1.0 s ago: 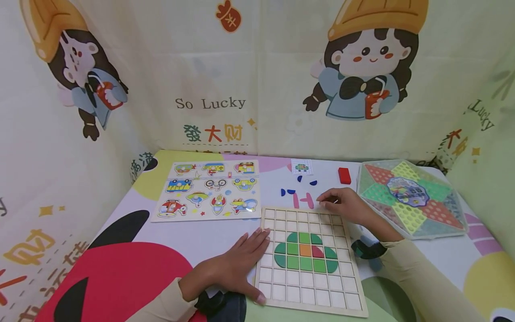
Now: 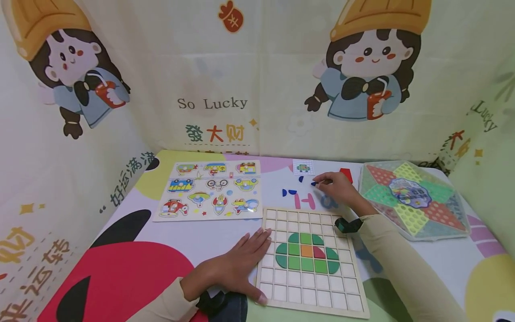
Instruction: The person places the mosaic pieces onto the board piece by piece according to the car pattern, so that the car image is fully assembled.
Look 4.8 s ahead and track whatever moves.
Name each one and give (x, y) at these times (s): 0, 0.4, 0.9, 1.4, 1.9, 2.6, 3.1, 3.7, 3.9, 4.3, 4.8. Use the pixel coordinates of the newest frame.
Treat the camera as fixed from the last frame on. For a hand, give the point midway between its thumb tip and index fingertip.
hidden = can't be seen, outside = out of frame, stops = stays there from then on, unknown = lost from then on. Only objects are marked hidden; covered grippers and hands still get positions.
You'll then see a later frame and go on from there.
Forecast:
blue semicircle mosaic piece: (314, 183) (313, 183) (313, 184) (313, 185) (309, 195) (306, 219) (309, 235) (299, 261) (297, 268) (305, 275) (321, 280)
right hand: (317, 184) (315, 182) (314, 186) (313, 187) (310, 199) (308, 222) (308, 240) (297, 266) (296, 273) (304, 281) (320, 288)

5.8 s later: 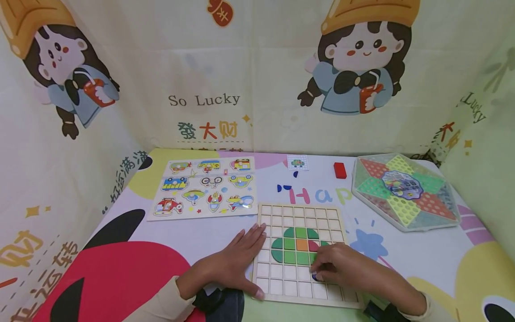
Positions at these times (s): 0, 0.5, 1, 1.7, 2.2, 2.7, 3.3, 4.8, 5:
blue semicircle mosaic piece: (296, 174) (296, 174) (296, 174) (296, 174) (296, 174) (295, 174) (295, 176) (303, 192) (303, 198)
right hand: (314, 279) (309, 246) (300, 215) (299, 189) (299, 175) (298, 172) (294, 177) (303, 196) (304, 200)

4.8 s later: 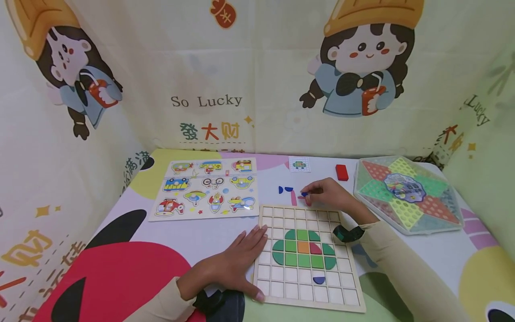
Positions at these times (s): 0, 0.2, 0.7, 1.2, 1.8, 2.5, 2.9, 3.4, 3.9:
blue semicircle mosaic piece: (304, 194) (304, 199) (311, 212) (313, 230) (311, 253) (316, 274) stops
right hand: (304, 197) (306, 202) (312, 214) (314, 231) (312, 255) (316, 279) (315, 280) (316, 279) (305, 251)

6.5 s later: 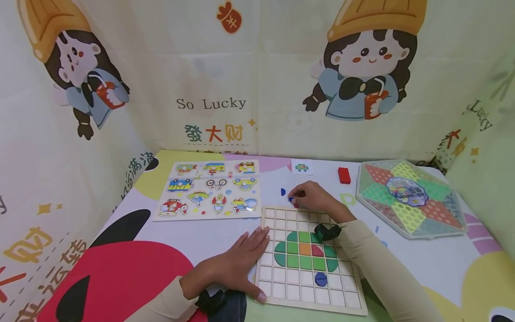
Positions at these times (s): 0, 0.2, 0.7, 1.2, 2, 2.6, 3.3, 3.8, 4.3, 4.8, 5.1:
blue semicircle mosaic piece: (291, 199) (290, 200) (291, 206) (292, 220) (291, 250) (291, 276) stops
right hand: (291, 201) (291, 203) (293, 208) (293, 223) (292, 255) (292, 280) (291, 282) (293, 279) (291, 248) (289, 213) (289, 202)

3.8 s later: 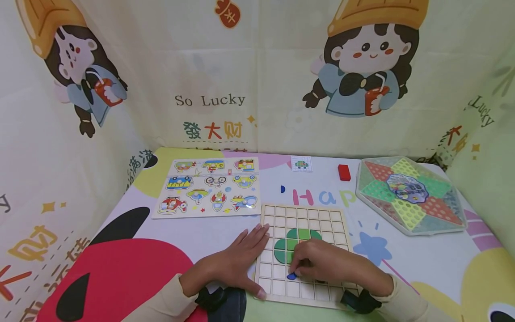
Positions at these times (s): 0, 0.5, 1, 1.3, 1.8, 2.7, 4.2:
right hand: (292, 277) (291, 246) (289, 210) (288, 199) (285, 188) (280, 192) unknown

